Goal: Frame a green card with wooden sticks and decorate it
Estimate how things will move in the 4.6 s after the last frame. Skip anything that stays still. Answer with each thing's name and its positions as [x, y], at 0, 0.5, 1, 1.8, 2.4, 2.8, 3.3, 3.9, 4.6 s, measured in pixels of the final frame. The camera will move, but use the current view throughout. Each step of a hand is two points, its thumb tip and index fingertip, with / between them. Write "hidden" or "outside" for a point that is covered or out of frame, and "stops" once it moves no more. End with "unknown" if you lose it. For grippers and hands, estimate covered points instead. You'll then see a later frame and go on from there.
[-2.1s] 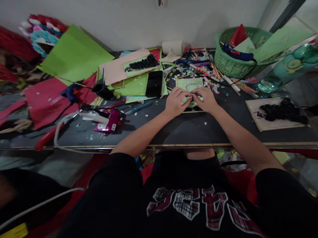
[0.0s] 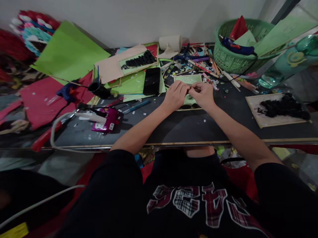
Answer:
black paper strip coil: [190, 88] [186, 88] [190, 88] [188, 92] [190, 97] stops
left hand: [188, 91]/[188, 92] [186, 92]/[185, 92] [187, 91]/[184, 82] [188, 95]/[187, 94] [186, 93]/[185, 89] [189, 96]/[189, 90] [187, 93]/[185, 85] [190, 100]/[188, 99] [189, 99]/[187, 99]
right hand: [188, 90]/[190, 92] [187, 91]/[187, 95] [190, 90]/[188, 91] [188, 94]/[188, 96] [203, 81]/[204, 76] [188, 89]/[189, 88] [193, 85]/[193, 85] [190, 95]/[193, 96] [190, 94]/[191, 96]

